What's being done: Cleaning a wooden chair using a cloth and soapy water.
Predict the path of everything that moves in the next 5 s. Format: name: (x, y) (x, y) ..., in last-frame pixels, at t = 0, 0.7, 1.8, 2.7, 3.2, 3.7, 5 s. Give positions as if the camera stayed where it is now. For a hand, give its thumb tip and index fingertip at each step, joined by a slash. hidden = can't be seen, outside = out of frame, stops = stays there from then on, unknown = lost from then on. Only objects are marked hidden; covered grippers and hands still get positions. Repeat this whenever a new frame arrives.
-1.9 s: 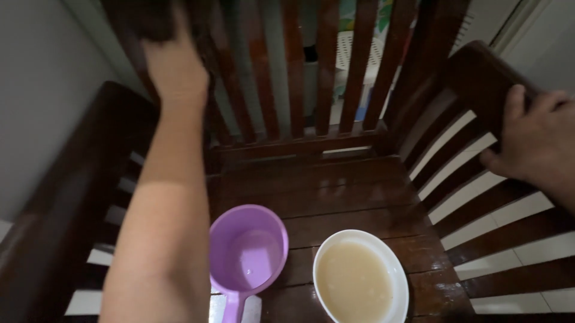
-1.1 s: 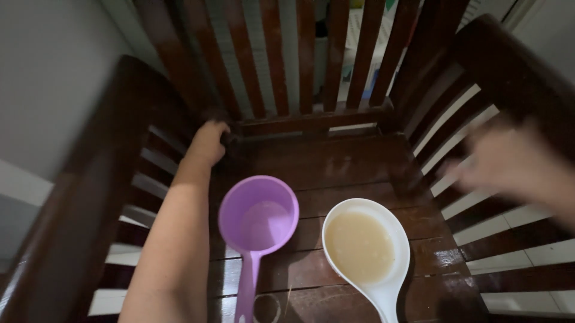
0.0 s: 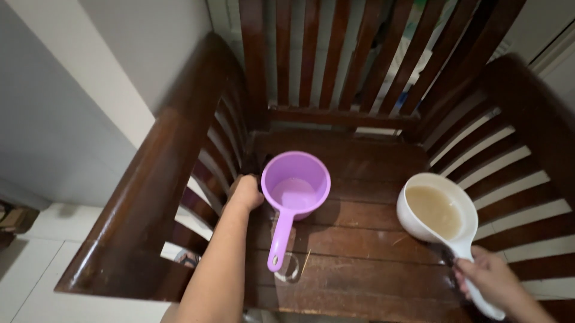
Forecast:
dark brown cloth: (251, 169) (255, 170) (271, 171) (276, 165) (298, 153) (292, 168) (272, 104)
purple plastic dipper: (295, 188) (300, 180) (401, 142) stops
left hand: (262, 196)/(261, 186) (273, 206)/(266, 193) (261, 152)/(265, 145) (284, 179)/(276, 180) (291, 110)/(285, 113) (294, 153)/(275, 149) (273, 111)/(269, 113)
right hand: (455, 260)/(455, 260) (302, 232)/(299, 231) (326, 218)/(331, 207) (311, 198)/(315, 176) stops

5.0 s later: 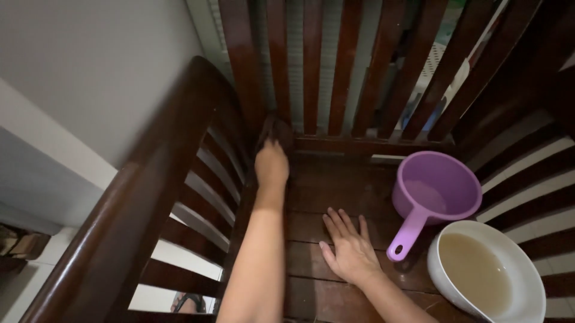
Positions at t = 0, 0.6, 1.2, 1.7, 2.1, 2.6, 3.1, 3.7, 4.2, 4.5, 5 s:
dark brown cloth: (276, 133) (297, 97) (280, 67) (273, 148) (270, 139) (291, 119) (273, 66) (284, 146) (297, 197) (299, 201) (293, 204)
left hand: (276, 141)/(274, 143) (292, 111)/(279, 77) (284, 92)/(292, 63) (277, 166)/(283, 153) (294, 142)/(283, 134) (295, 113)/(292, 98) (284, 93)/(292, 72) (295, 158)/(295, 137) (284, 196)/(290, 165) (282, 196)/(287, 175) (273, 205)/(264, 209)

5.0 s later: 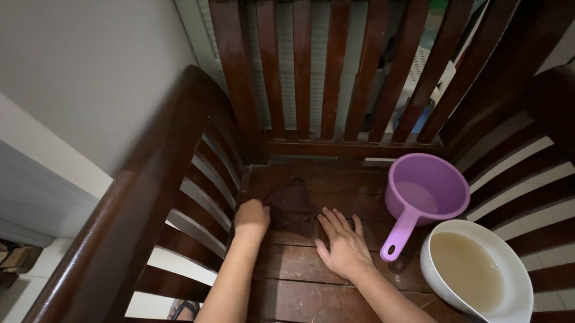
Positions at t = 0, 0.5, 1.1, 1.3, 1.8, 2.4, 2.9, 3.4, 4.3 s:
dark brown cloth: (289, 205) (280, 192) (282, 52) (272, 45) (285, 131) (307, 144) (312, 147) (327, 63) (320, 149)
left hand: (269, 207)/(261, 211) (265, 156)/(279, 154) (273, 29)/outside (280, 45)/(252, 28) (286, 134)/(265, 120) (313, 141)/(289, 118) (304, 145)/(292, 129) (307, 12)/(300, 8) (311, 153)/(312, 155)

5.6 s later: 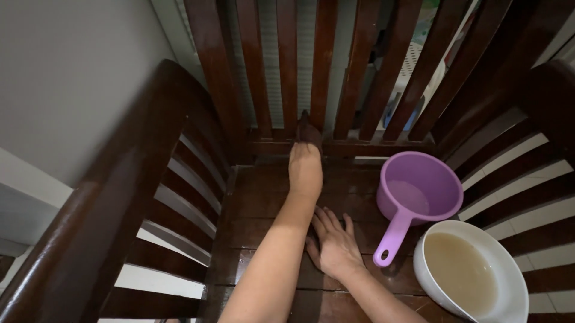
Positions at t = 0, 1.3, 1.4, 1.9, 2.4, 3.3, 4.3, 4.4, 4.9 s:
dark brown cloth: (308, 133) (321, 55) (319, 68) (326, 154) (328, 155) (349, 103) (336, 141) (346, 165) (260, 205)
left hand: (310, 154)/(312, 150) (322, 46)/(312, 36) (324, 82)/(309, 70) (321, 165)/(320, 163) (317, 159)/(322, 130) (345, 107)/(338, 100) (334, 152)/(328, 136) (332, 174)/(335, 158) (266, 213)/(254, 203)
right hand: (310, 240)/(314, 212) (307, 241)/(312, 212) (305, 242)/(311, 210) (308, 247)/(313, 211) (307, 241)/(309, 211) (309, 245)/(313, 210) (308, 247)/(311, 219) (308, 246)/(311, 217) (338, 285)/(331, 271)

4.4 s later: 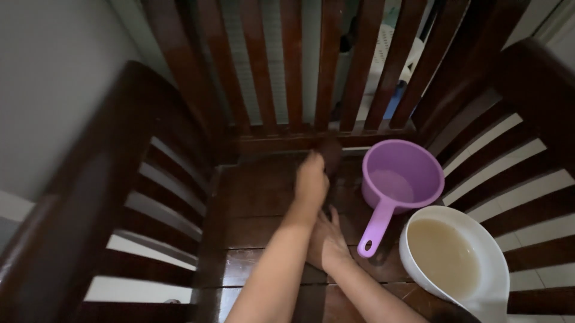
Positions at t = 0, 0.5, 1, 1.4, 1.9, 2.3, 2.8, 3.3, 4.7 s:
dark brown cloth: (329, 157) (241, 204) (255, 221) (227, 240) outside (132, 107) (180, 132) (153, 76) (33, 322)
purple plastic dipper: (402, 179) (402, 179) (402, 179) (374, 191) (372, 201) stops
left hand: (315, 166)/(317, 150) (247, 211)/(236, 202) (288, 226)/(276, 217) (236, 248)/(230, 243) (55, 157)/(29, 143) (177, 106)/(162, 91) (207, 143)/(202, 118) (145, 75)/(144, 71) outside/(32, 310)
right hand: (295, 240)/(297, 211) (328, 277)/(320, 263) (388, 231)/(377, 230) (368, 261)/(357, 267) (356, 317)/(351, 299) (354, 309)/(354, 301) (354, 315)/(357, 305) (353, 319)/(349, 309) outside/(354, 299)

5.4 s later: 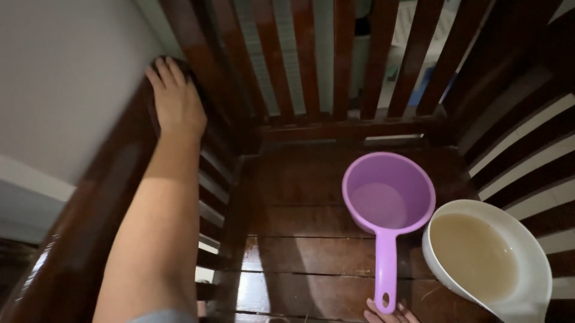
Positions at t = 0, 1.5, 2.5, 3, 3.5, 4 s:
dark brown cloth: (175, 72) (219, 158) (254, 186) (220, 169) (228, 167) (198, 118)
left hand: (194, 98)/(184, 72) (236, 157)/(231, 145) (264, 185)/(257, 181) (218, 123)/(219, 119) (209, 129)/(211, 129) (212, 103)/(212, 105)
right hand: (375, 321)/(370, 307) (370, 321)/(368, 308) outside/(370, 305) outside/(372, 310) (373, 319)/(370, 309) outside/(376, 309)

